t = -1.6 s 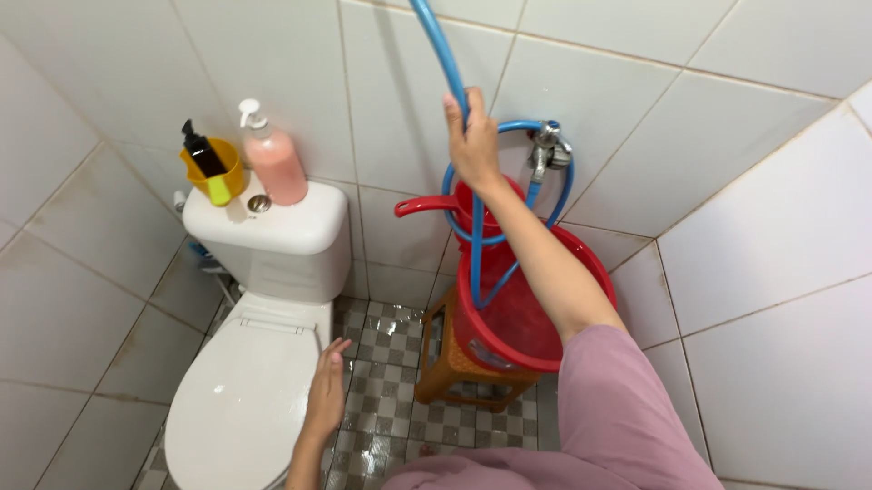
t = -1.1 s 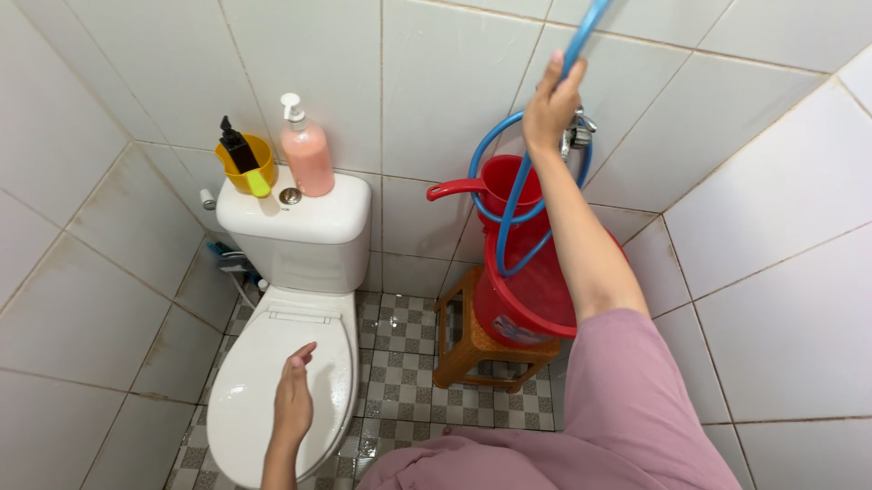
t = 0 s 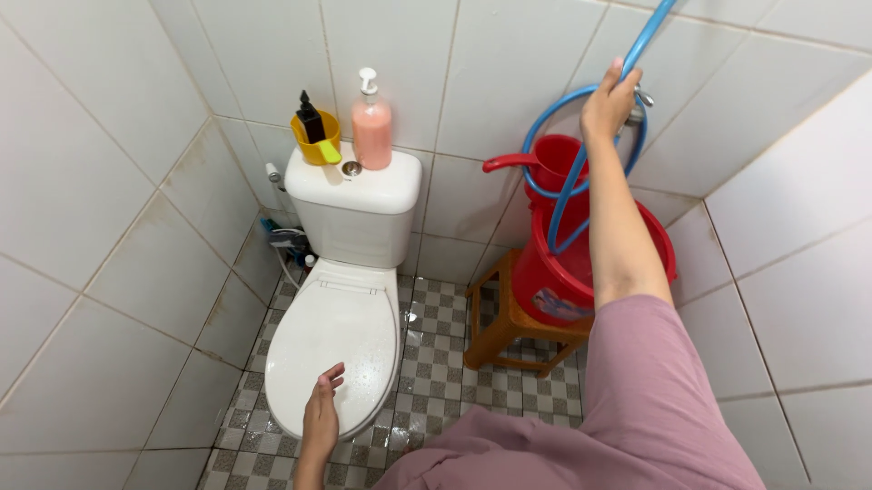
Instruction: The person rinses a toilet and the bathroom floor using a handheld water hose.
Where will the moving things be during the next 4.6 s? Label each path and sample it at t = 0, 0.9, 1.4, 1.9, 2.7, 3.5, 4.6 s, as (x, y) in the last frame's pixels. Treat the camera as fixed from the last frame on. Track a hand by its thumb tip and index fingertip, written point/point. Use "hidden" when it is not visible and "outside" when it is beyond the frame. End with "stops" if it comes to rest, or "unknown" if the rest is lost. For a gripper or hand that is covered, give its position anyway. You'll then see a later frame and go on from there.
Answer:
blue water hose: (563, 201) (584, 229) (571, 237) (593, 241) (586, 232) (577, 211) (574, 229)
right hand: (623, 56)/(616, 70) (616, 92)/(609, 94) (560, 96)/(556, 101) (460, 130)/(473, 134) (440, 130)/(454, 134) (425, 77)/(440, 83) (580, 72)/(589, 84)

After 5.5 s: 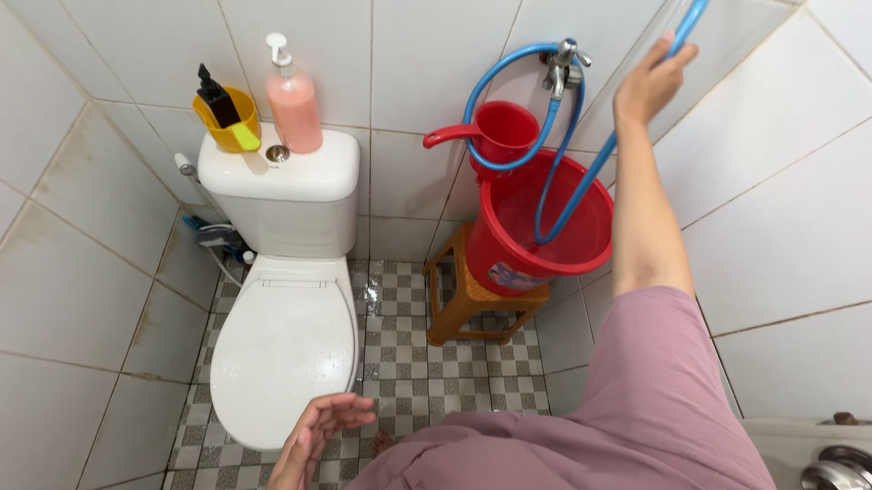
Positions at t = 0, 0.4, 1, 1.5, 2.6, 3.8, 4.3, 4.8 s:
blue water hose: (570, 208) (505, 176) (530, 184) (528, 197) (528, 185) (560, 270) (607, 258) (586, 263)
left hand: (305, 422)/(356, 397) (297, 434)/(343, 405) (291, 424)/(341, 397) (313, 403)/(362, 385) (258, 469)/(311, 427) (526, 322)/(544, 337) (586, 314)/(599, 330) (577, 317)/(589, 330)
right hand: (675, 35)/(663, 43) outside outside (569, 23)/(565, 35) (341, 24)/(359, 32) (740, 164)/(729, 177) (799, 126)/(776, 143) (730, 137)/(708, 152)

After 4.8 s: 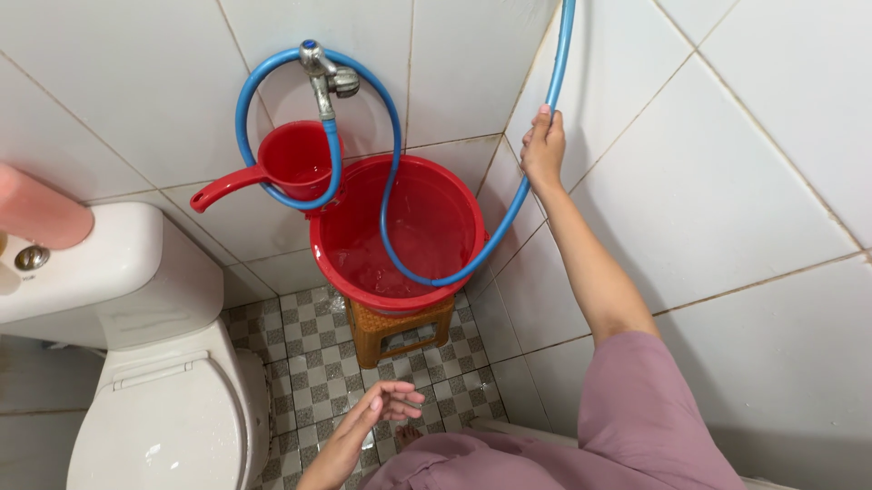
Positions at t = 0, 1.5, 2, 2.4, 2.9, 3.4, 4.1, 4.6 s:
blue water hose: (436, 283) (408, 289) (346, 293) (386, 287) (387, 318) (393, 327) (401, 333) (404, 335)
left hand: (380, 392)/(415, 390) (355, 407)/(391, 402) outside/(312, 468) outside outside outside outside outside
right hand: (549, 105)/(535, 125) (419, 146)/(420, 152) (257, 194)/(269, 191) (186, 280)/(199, 270) (188, 324)/(205, 314) (212, 354)/(227, 343) (223, 351)/(241, 344) (224, 348)/(243, 340)

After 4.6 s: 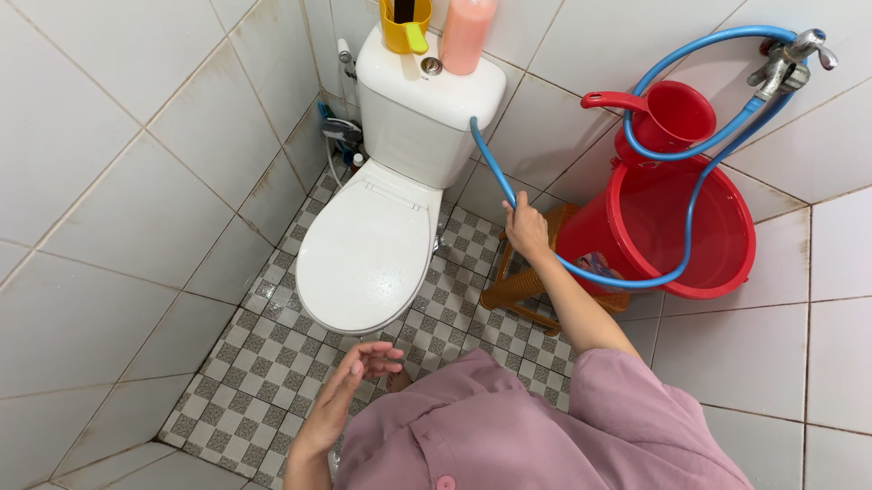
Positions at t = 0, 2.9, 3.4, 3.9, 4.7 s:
blue water hose: (651, 283) (625, 265) (628, 260) (623, 261) (618, 253)
right hand: (504, 201)/(513, 205) (444, 171)/(457, 169) (425, 201)/(436, 202) (389, 250)/(400, 246) (359, 277)/(366, 270)

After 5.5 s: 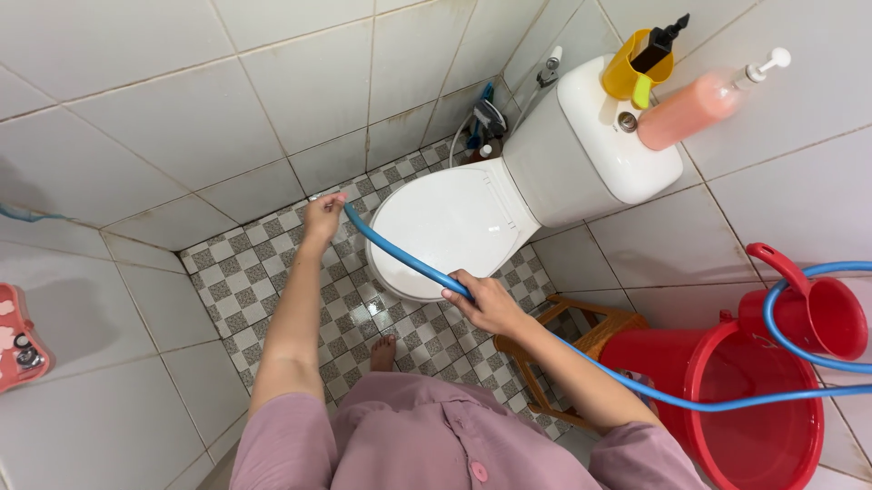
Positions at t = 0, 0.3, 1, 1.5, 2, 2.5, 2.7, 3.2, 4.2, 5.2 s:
blue water hose: (708, 407) (712, 406) (699, 407) (704, 419) (696, 424) (696, 436) (698, 444) (701, 468) (724, 468) (731, 472)
left hand: (345, 195)/(349, 193) (350, 204)/(348, 205) (330, 249)/(328, 249) (324, 277)/(317, 279) (377, 252)/(374, 251) (329, 272)/(337, 276) (327, 280)/(326, 283) (343, 290)/(340, 296) (335, 302)/(332, 300) (331, 308)/(332, 307)
right hand: (443, 292)/(447, 290) (437, 293)/(440, 291) (453, 254)/(458, 257) (456, 269)/(460, 273) (467, 286)/(465, 289) (498, 276)/(498, 291) (509, 278)/(510, 291) (547, 285)/(547, 297) (581, 251)/(583, 263) (540, 287)/(537, 282)

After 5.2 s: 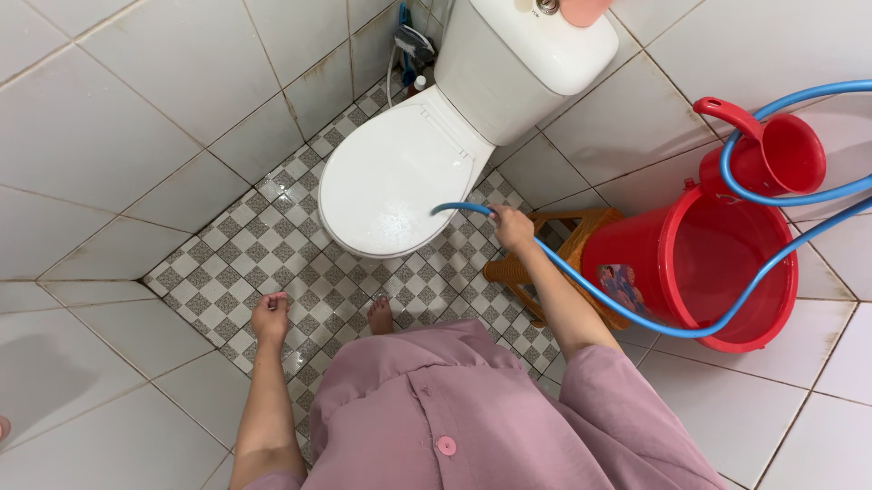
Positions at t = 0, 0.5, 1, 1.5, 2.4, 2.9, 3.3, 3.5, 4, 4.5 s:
blue water hose: (695, 333) (698, 336) (697, 330) (685, 328) (680, 324) (682, 323) (681, 325) (684, 327) (702, 328) (751, 331)
left hand: (286, 293)/(288, 292) (285, 298)/(286, 298) (288, 303)/(290, 302) (299, 322)/(300, 323) (275, 325)/(277, 324) (277, 326)/(280, 327) (285, 326)/(288, 328) (292, 319)/(294, 321) (294, 331)/(301, 332) (358, 293)/(358, 303)
right hand: (487, 213)/(485, 208) (490, 218)/(489, 215) (470, 218)/(466, 214) (457, 213)/(455, 209) (433, 200)/(439, 203) (444, 201)/(451, 202) (504, 152)/(517, 150) (534, 139)/(548, 137) (576, 116)/(582, 120) (616, 127)/(618, 128)

